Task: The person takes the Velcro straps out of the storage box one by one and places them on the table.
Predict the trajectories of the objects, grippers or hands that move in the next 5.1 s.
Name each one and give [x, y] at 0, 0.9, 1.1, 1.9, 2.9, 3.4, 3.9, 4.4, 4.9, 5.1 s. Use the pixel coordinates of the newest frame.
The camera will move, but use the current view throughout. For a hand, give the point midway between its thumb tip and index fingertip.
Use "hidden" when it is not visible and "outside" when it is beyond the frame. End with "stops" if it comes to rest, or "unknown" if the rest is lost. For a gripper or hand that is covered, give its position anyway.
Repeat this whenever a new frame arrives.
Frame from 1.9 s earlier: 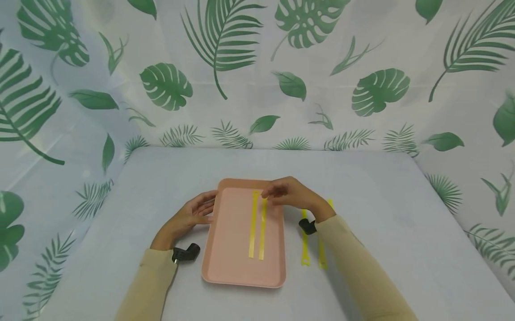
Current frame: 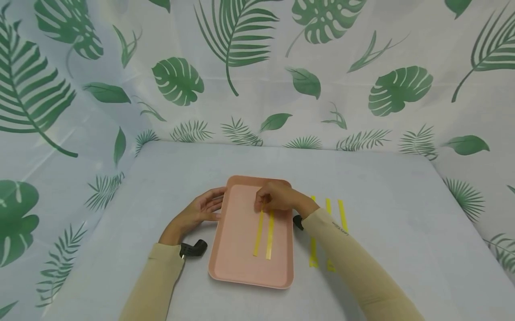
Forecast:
yellow Velcro strap: [260, 224] [258, 184] [266, 182] [288, 186] [326, 203] [342, 212] [358, 218] [364, 229] [365, 237] [365, 238]
right hand: [270, 209] [273, 187] [276, 187] [296, 191] [334, 202] [351, 209] [366, 215] [370, 225] [371, 232] [371, 234]

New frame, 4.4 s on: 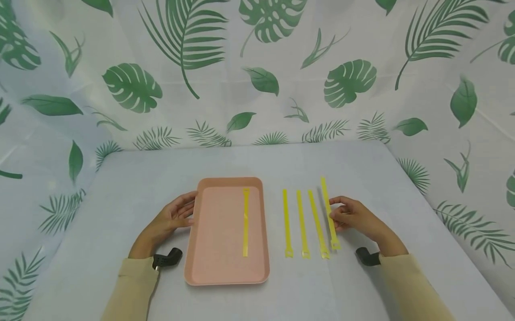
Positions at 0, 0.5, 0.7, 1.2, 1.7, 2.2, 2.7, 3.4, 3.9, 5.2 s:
yellow Velcro strap: [329, 214] [333, 226] [332, 229] [299, 210] stops
right hand: [335, 210] [337, 217] [337, 218] [339, 219] [334, 210] [311, 199] [290, 196] [267, 199] [254, 203] [254, 208]

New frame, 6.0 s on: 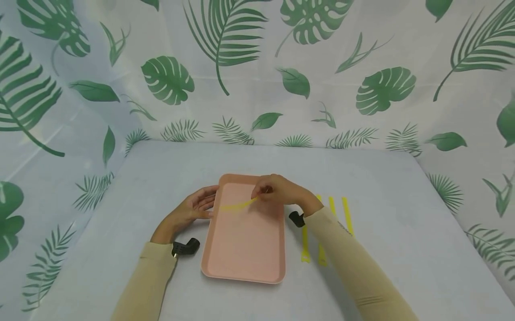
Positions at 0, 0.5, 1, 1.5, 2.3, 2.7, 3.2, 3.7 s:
yellow Velcro strap: [249, 202] [259, 188] [271, 189] [289, 192] [323, 197] [339, 204] [354, 213] [364, 224]
right hand: [265, 198] [269, 190] [278, 187] [297, 187] [332, 191] [347, 198] [361, 207] [369, 216]

